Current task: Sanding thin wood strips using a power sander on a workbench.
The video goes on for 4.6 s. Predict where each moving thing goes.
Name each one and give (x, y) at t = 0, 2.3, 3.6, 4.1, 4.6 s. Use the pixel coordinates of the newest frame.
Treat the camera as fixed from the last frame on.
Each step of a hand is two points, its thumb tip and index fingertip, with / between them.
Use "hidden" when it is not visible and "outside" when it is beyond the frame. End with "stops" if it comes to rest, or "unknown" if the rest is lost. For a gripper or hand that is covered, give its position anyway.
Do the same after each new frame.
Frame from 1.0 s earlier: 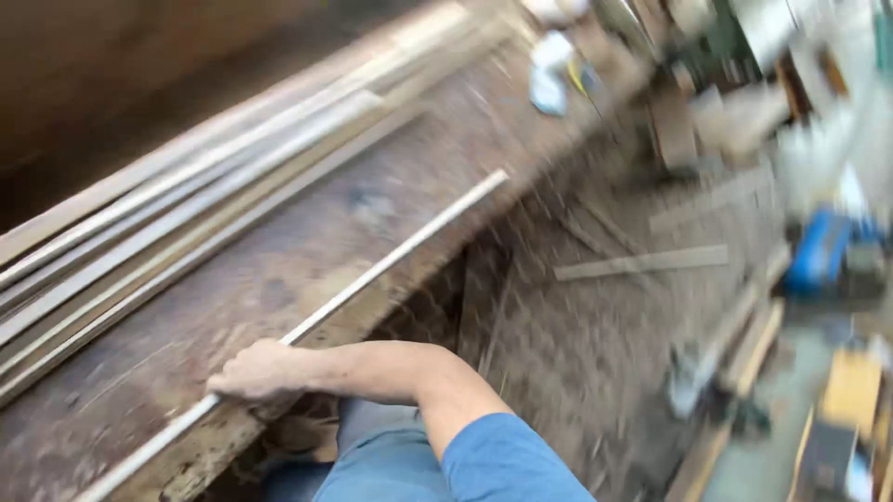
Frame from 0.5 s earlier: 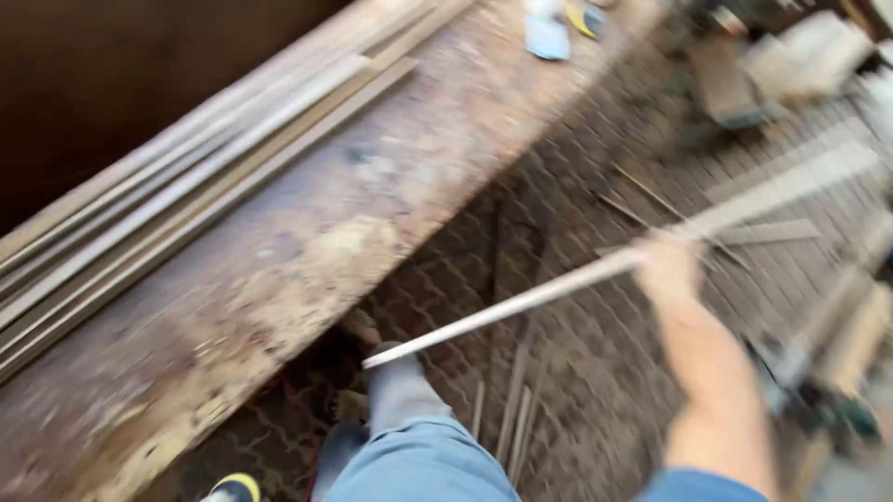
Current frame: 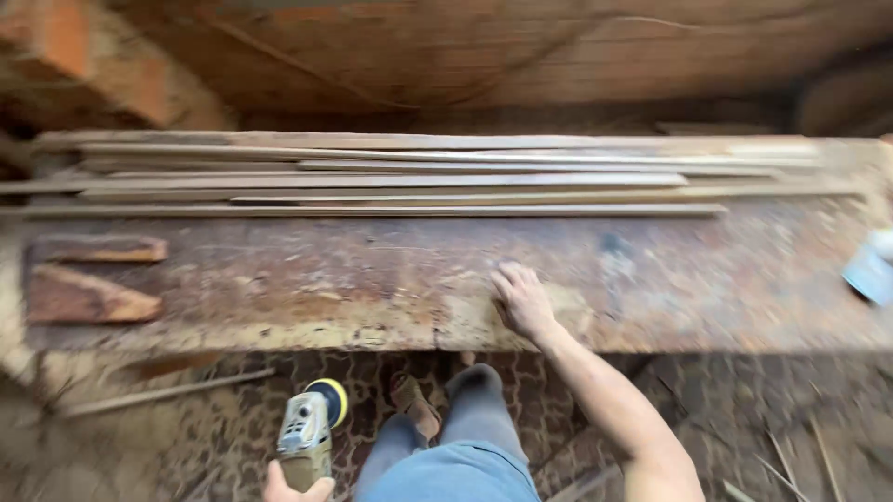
power sander with yellow disc: (306, 443) (62, 402) (303, 337) (369, 348) (346, 356)
thin pale wood strip: (366, 211) (400, 280) (357, 295) (391, 307) (403, 302)
left hand: (319, 478)/(285, 453) (81, 402)/(57, 402) (312, 363)/(282, 341) (383, 371)/(354, 362) (365, 359)/(328, 345)
right hand: (500, 297)/(496, 274) (547, 299)/(540, 286) (487, 312)/(492, 308) (573, 307)/(575, 284) (768, 341)/(786, 346)

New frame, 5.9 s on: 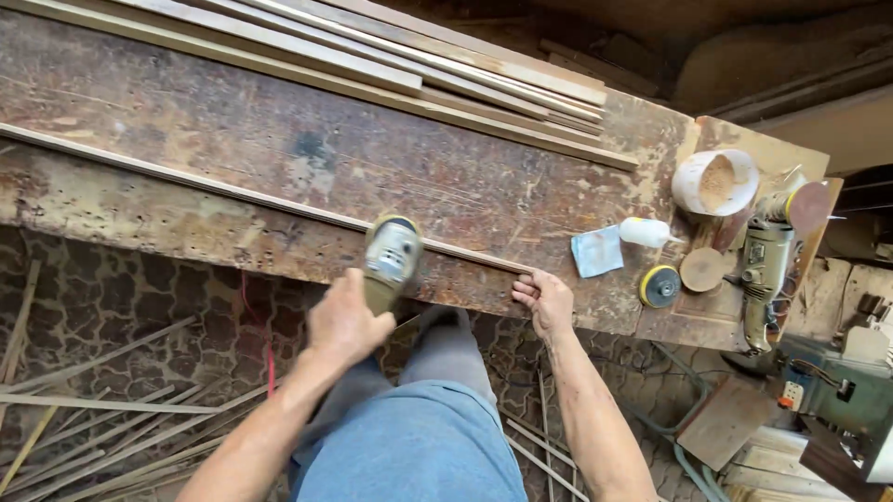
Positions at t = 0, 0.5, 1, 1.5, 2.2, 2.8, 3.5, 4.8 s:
power sander with yellow disc: (382, 282) (452, 298) (260, 344) (327, 324) (454, 282) (470, 307) (140, 221) outside
thin pale wood strip: (181, 180) (162, 164) (138, 166) (176, 178) (158, 181) (198, 189) (170, 165) (67, 119)
left hand: (385, 313)/(357, 284) (453, 335)/(435, 293) (287, 352)/(249, 337) (348, 348)/(312, 330) (451, 323)/(435, 283) (462, 341)/(453, 299) (145, 257)/(116, 225) outside
right hand: (540, 274)/(532, 272) (522, 284)/(519, 270) (527, 287)/(533, 273) (523, 278)/(533, 270) (507, 255)/(512, 242) (528, 280)/(532, 266) (410, 249)/(419, 242) (190, 176)/(204, 166)

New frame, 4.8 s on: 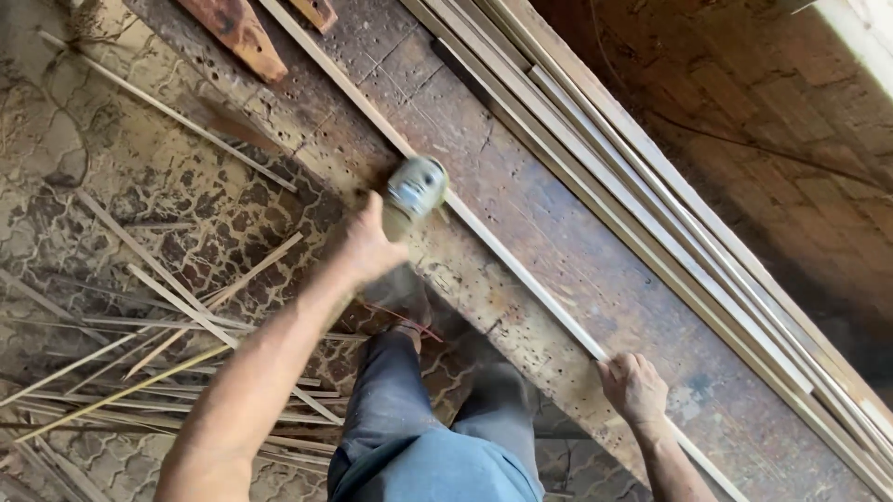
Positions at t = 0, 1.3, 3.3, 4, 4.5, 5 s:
power sander with yellow disc: (402, 212) (232, 71) hidden hidden (316, 354) (271, 268)
thin pale wood strip: (481, 233) (477, 231) outside hidden hidden hidden
thin wood strip with dark end: (677, 286) (677, 286) (677, 286) (643, 313) (637, 345) (587, 318)
left hand: (401, 248)/(385, 202) (240, 101)/(222, 67) unknown
right hand: (600, 365)/(616, 364) (550, 309)/(566, 310) outside (660, 309)/(664, 301) (626, 324)/(628, 315) (582, 313)/(589, 305)

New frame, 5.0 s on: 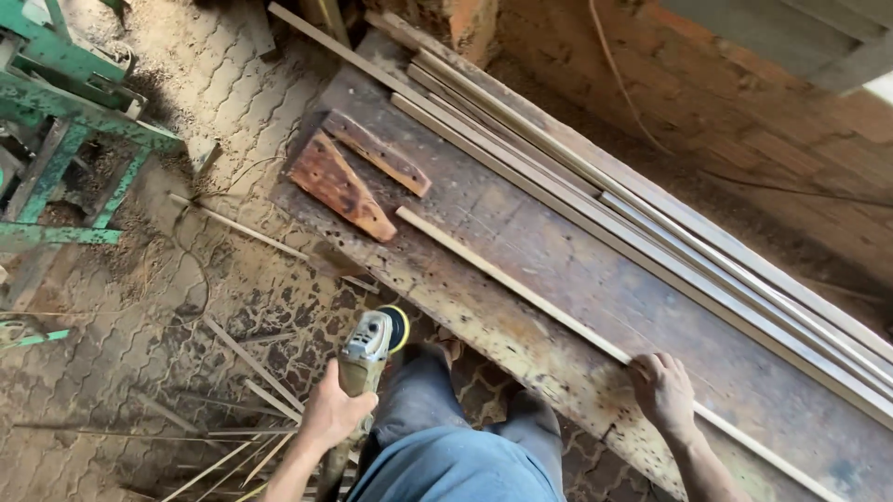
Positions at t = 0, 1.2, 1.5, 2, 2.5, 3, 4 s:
power sander with yellow disc: (359, 370) (293, 198) (294, 195) (431, 272) (557, 374) (482, 354) (623, 456)
thin wood strip with dark end: (635, 364) (567, 328) (567, 326) (565, 328) (562, 337) (525, 313) (540, 322)
left hand: (367, 398)/(352, 376) (304, 217)/(283, 194) (304, 216)/(284, 192) (431, 302)/(408, 263) (548, 405)/(530, 365) (499, 381)/(474, 345) (642, 479)/(613, 447)
right hand: (629, 369)/(634, 360) (635, 376)/(641, 372) (660, 395)/(667, 388) (642, 388)/(650, 380) (639, 396)/(643, 380) outside outside

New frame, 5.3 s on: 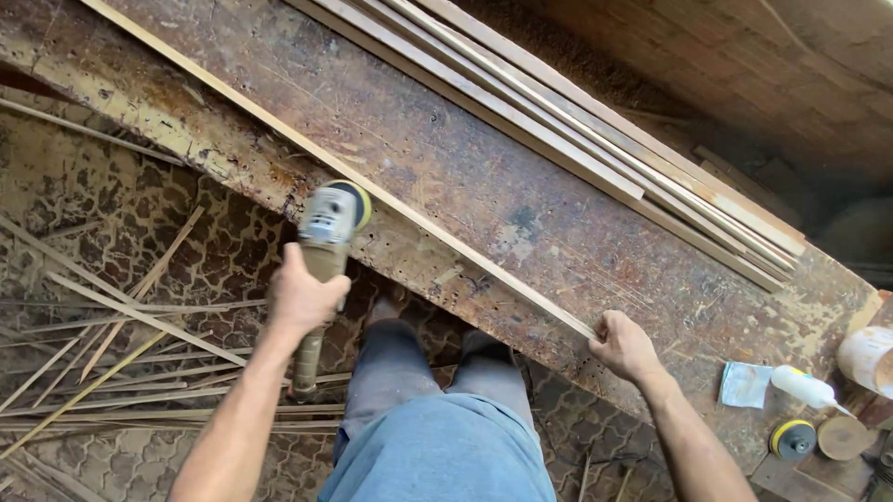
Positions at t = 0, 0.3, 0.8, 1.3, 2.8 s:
power sander with yellow disc: (322, 261) (301, 310) (538, 342) (456, 286) (323, 175)
thin wood strip with dark end: (342, 172) (328, 162) (353, 168) (321, 153) (333, 138)
left hand: (343, 285)/(318, 263) (324, 324)/(298, 304) (523, 375)/(513, 332) (448, 319)/(434, 276) (310, 210)/(304, 172)
right hand: (594, 340)/(606, 334) (594, 335)/(605, 326) (599, 333)/(607, 326) (545, 301)/(558, 299) (452, 218)/(468, 217)

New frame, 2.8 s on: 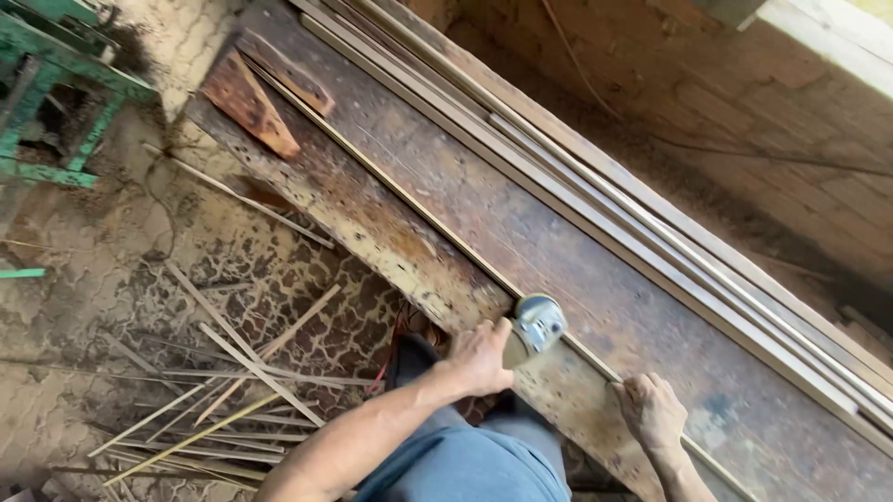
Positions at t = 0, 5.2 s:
power sander with yellow disc: (522, 342) (294, 369)
left hand: (507, 375)/(500, 332) (308, 384)/(294, 363)

